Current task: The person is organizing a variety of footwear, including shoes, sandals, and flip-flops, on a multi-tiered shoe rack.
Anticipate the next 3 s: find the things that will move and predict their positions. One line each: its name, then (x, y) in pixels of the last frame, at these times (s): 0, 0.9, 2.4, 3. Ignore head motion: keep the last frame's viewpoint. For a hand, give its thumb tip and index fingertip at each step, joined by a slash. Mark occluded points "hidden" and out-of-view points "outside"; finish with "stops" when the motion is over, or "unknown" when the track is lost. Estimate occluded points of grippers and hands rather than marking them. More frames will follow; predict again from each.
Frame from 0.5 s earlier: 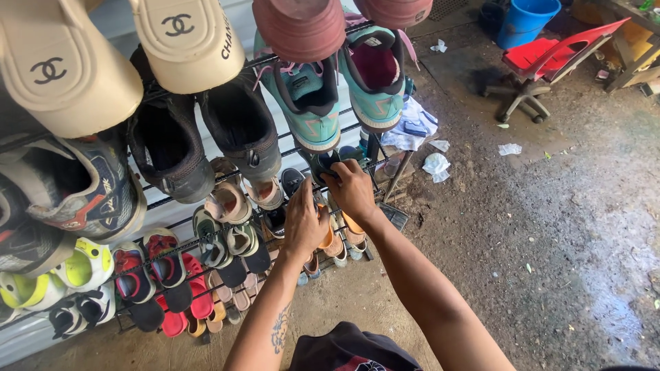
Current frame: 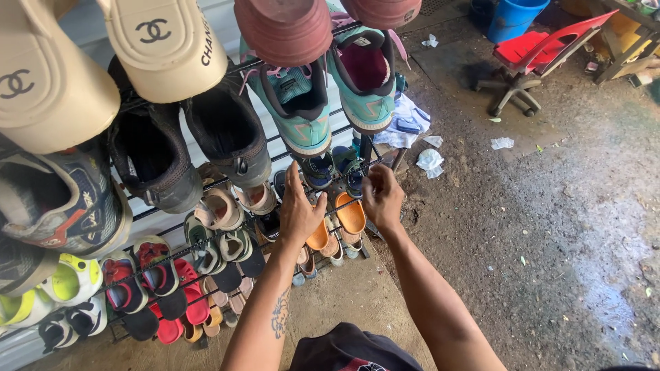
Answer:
small navy and green sneaker: (350, 171) (350, 175) (350, 141) (350, 145)
right hand: (365, 179)/(370, 167) (356, 199)/(361, 195) (350, 162)/(364, 158) (349, 165)/(362, 143)

